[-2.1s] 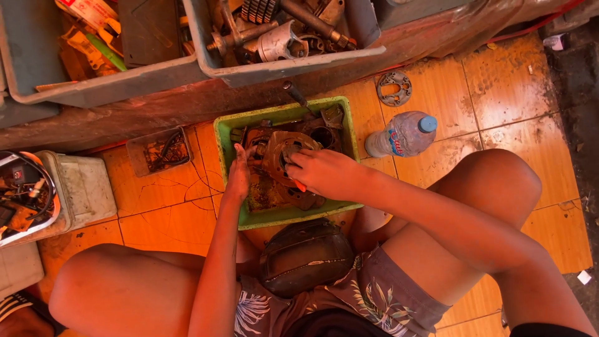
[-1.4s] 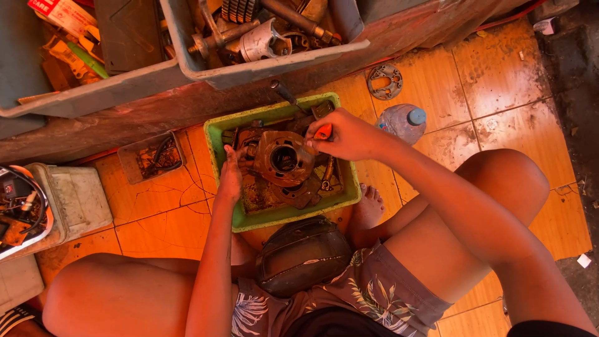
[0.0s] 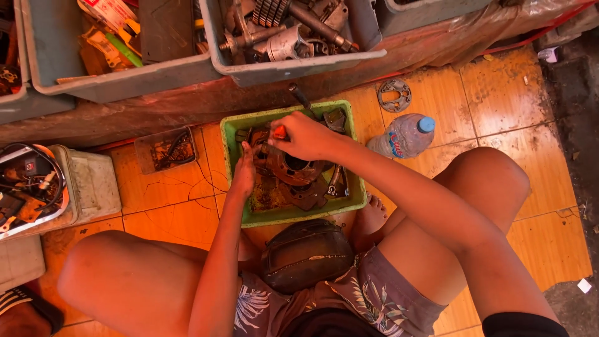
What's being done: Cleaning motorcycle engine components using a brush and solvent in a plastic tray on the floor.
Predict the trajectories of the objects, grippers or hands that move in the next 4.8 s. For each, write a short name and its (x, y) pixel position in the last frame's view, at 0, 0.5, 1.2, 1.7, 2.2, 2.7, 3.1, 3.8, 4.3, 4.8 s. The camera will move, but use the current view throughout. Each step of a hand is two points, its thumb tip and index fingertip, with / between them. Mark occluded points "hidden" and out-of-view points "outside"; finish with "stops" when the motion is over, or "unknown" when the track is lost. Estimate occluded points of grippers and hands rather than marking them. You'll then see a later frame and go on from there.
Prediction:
orange-handled paintbrush: (277, 135) (314, 117) (315, 123) (300, 119) (323, 118) (341, 137) (342, 152) (331, 183) (322, 187) (330, 161)
right hand: (274, 142)/(277, 142) (309, 124)/(308, 119) (313, 129)/(313, 130) (298, 120)/(296, 118) (321, 121)/(321, 121) (334, 139)/(331, 140) (338, 154)/(333, 153) (329, 186)/(326, 185) (331, 206)/(319, 198) (326, 170)/(327, 165)

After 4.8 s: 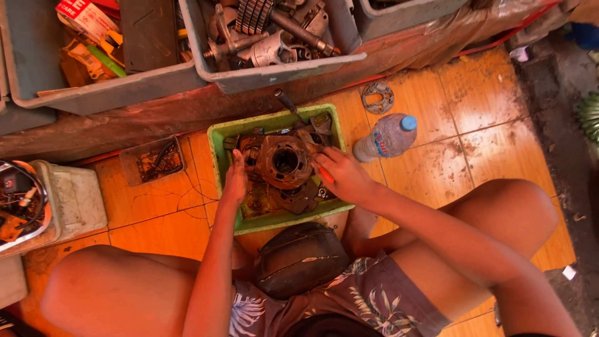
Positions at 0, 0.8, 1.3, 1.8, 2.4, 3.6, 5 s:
orange-handled paintbrush: (317, 161) (280, 183) (261, 154) (330, 117) (324, 130) (317, 144) (317, 144)
left hand: (233, 151)/(244, 151) (232, 151)/(244, 150) (232, 150)/(245, 150) (229, 147)/(247, 148) (233, 149)/(246, 152) (262, 155)/(254, 157) (257, 153)/(255, 169)
right hand: (314, 170)/(315, 166) (276, 184)/(275, 182) (259, 158)/(261, 157) (328, 114)/(330, 114) (342, 144)/(341, 146) (310, 160)/(309, 170) (300, 156)/(315, 158)

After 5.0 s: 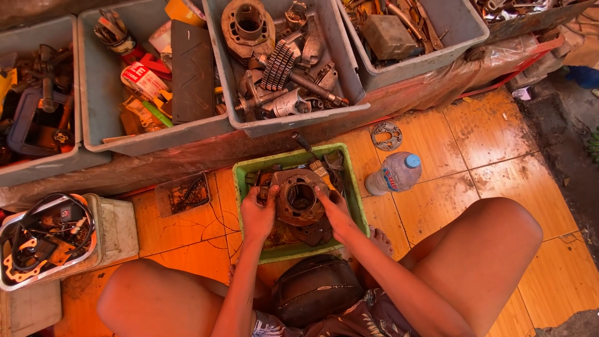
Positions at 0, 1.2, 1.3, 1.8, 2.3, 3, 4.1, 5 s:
large finned engine cylinder block: (299, 197) (306, 2) (307, 6) (305, 9) (308, 2) (317, 30) (309, 39) (309, 39)
left hand: (274, 185)/(271, 199) (269, 2)/(269, 20) (271, 7)/(268, 21) (278, 15)/(271, 27) outside/(276, 3) (245, 80)/(249, 80) (282, 229)/(274, 216) (298, 217)/(290, 205)
right hand: (312, 188)/(325, 190) outside/(339, 10) (318, 3)/(337, 15) (321, 7)/(338, 22) (319, 7)/(337, 26) (329, 31)/(343, 57) (328, 205)/(331, 186) (346, 171)/(343, 160)

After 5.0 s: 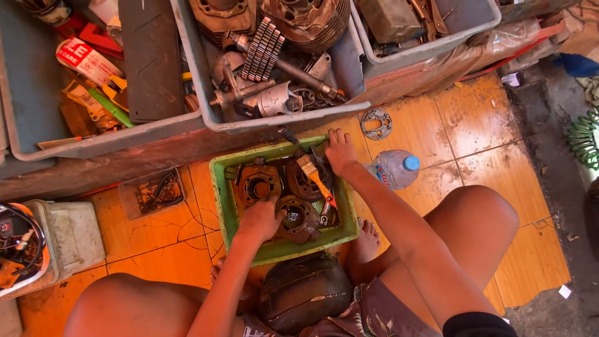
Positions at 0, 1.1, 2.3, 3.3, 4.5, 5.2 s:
metal reed valve block: hidden hidden (288, 159) (334, 210) (340, 229) (336, 233)
left hand: (283, 212)/(274, 196) (283, 206)/(273, 190) (303, 181)/(271, 144) (298, 228)/(310, 197) (341, 252)/(341, 219) (310, 233)/(321, 217)
right hand: (333, 155)/(330, 143) (324, 149)/(331, 145) (308, 143)/(291, 136) (323, 238)/(348, 191) (344, 273)/(339, 190) (352, 262)/(357, 205)

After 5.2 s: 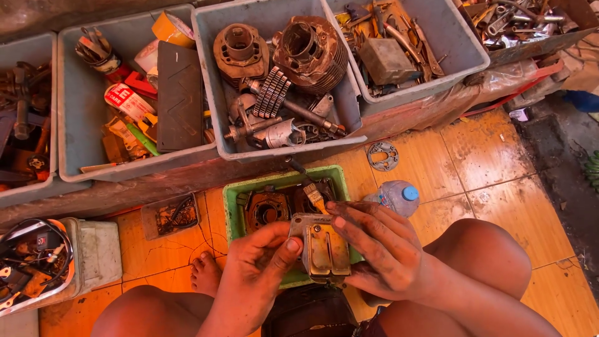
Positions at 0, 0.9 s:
right hand: (335, 274)/(336, 219) (337, 268)/(329, 229)

